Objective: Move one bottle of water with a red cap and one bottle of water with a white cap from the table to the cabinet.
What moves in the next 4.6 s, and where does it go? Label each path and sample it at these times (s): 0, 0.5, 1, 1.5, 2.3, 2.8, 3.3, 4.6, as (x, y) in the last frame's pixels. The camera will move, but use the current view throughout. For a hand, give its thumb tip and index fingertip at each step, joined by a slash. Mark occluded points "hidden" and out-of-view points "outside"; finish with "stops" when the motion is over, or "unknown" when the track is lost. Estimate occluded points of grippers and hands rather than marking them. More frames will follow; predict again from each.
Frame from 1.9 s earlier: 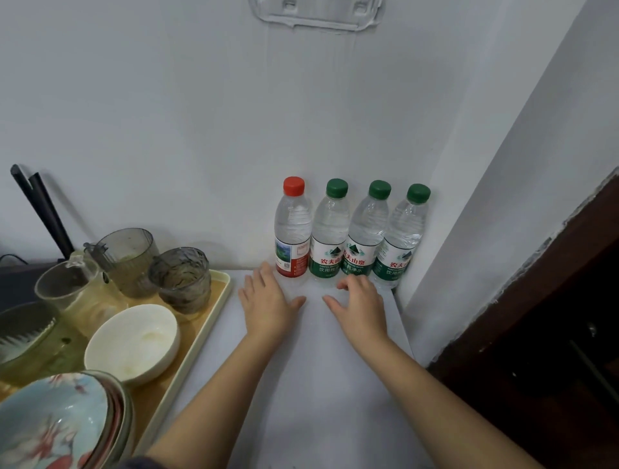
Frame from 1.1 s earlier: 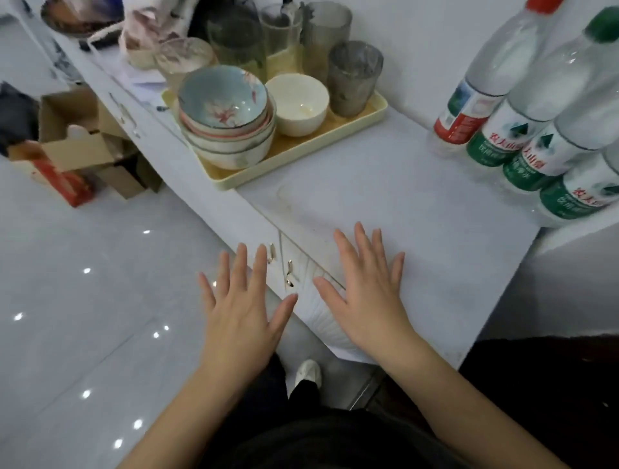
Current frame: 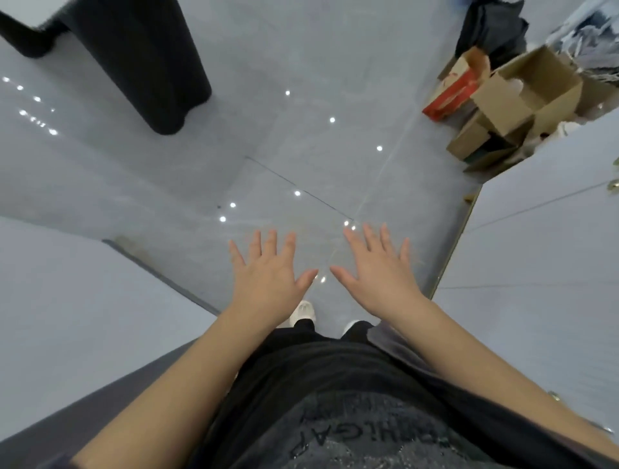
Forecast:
left hand: (314, 263)/(290, 224) (234, 201)/(202, 192) (174, 123)/(137, 128) (81, 94)/(54, 102) outside outside outside outside
right hand: (333, 260)/(348, 221) (247, 197)/(245, 166) (190, 123)/(179, 103) (99, 84)/(96, 68) outside outside outside outside

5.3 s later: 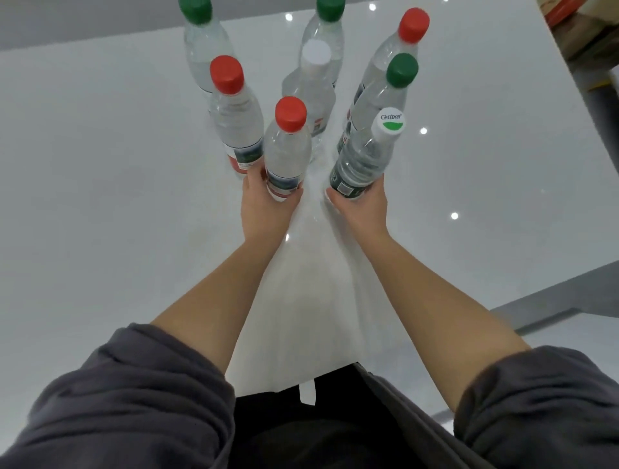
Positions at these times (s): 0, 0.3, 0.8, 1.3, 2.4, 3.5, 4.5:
red-capped water bottle: (287, 155) (299, 156) (292, 190) (362, 262) outside hidden hidden
white-capped water bottle with green label: (364, 160) (366, 193) (368, 206) (426, 288) outside hidden hidden
left hand: (304, 183)/(269, 162) (313, 191)/(284, 160) (309, 222)/(282, 189) (368, 293)/(356, 266) outside unknown
right hand: (328, 190)/(358, 168) (327, 220)/(355, 196) (327, 228)/(349, 209) (383, 302)/(397, 292) outside unknown

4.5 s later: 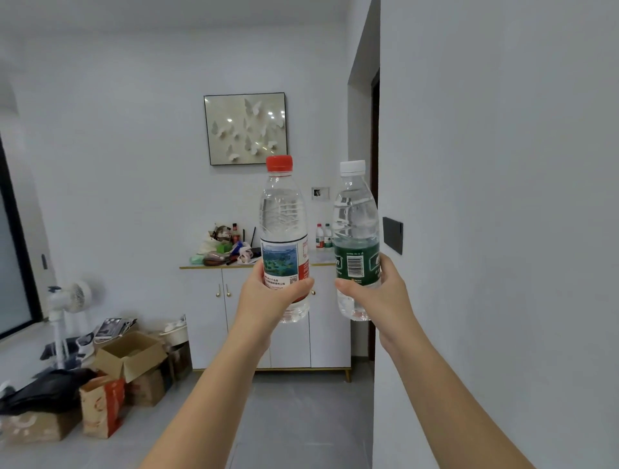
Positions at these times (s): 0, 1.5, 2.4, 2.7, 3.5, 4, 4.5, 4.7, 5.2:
red-capped water bottle: (284, 240) (290, 216) (313, 221) (318, 219) (330, 232) (330, 237) stops
white-capped water bottle with green label: (356, 242) (321, 216) (344, 220) (341, 219) (342, 231) stops
left hand: (313, 281)/(293, 256) (301, 231)/(294, 224) (321, 233)/(315, 228) (325, 230)/(321, 226) (335, 243)/(331, 240) (336, 248)/(331, 245) stops
right hand: (335, 282)/(355, 252) (314, 233)/(320, 223) (337, 232)/(344, 225) (335, 230)/(341, 222) (338, 242)/(343, 236) (337, 249)/(342, 243) (338, 249)/(345, 242) stops

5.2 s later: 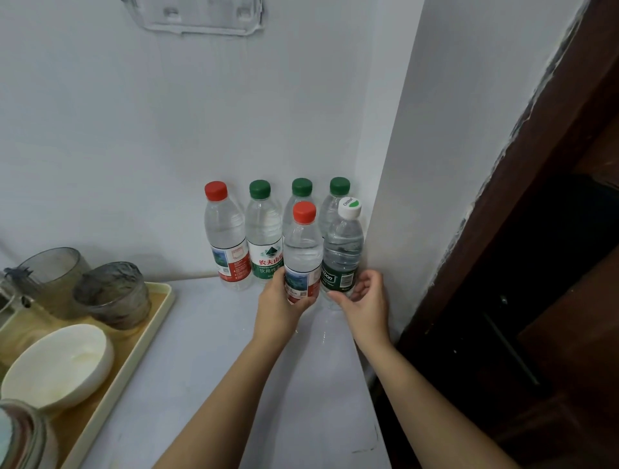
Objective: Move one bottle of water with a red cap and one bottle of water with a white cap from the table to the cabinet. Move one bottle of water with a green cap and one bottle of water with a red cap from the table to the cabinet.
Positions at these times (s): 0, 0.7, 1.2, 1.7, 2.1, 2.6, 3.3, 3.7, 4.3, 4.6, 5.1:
left hand: (316, 297)/(296, 270) (310, 308)/(264, 277) (234, 462)/(166, 453) unknown
right hand: (328, 294)/(355, 281) (337, 301)/(364, 280) (249, 430)/(245, 371) outside unknown

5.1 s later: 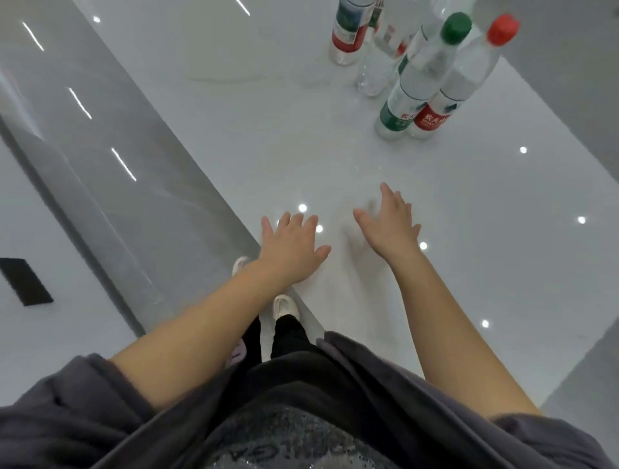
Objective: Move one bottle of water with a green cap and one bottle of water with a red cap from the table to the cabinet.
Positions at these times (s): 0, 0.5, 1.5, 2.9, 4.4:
green-capped water bottle: (419, 80) (419, 80) (366, 131) (301, 419) hidden
red-capped water bottle: (462, 79) (462, 79) (406, 153) outside hidden
left hand: (328, 242)/(313, 215) (366, 140)/(363, 104) (350, 146)/(366, 121) (256, 423)/(294, 417) unknown
right hand: (357, 207)/(385, 183) (406, 146)/(448, 144) (368, 157)/(377, 156) (254, 444)/(274, 464) unknown

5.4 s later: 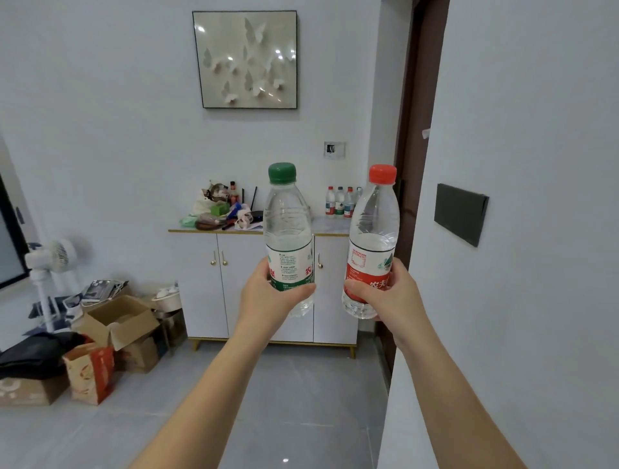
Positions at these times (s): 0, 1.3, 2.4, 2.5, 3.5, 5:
green-capped water bottle: (289, 241) (304, 198) (329, 197) (328, 199) (331, 209) (330, 206)
red-capped water bottle: (371, 243) (338, 203) (350, 199) (349, 200) (342, 208) (340, 204)
left hand: (315, 286)/(295, 260) (311, 216)/(304, 207) (336, 209)/(329, 203) (336, 211)/(329, 205) (335, 217)/(330, 213) (333, 216)/(328, 212)
right hand: (344, 281)/(369, 253) (324, 218)/(337, 209) (342, 209)/(349, 203) (341, 210)/(348, 205) (335, 216)/(342, 211) (338, 214)/(342, 214)

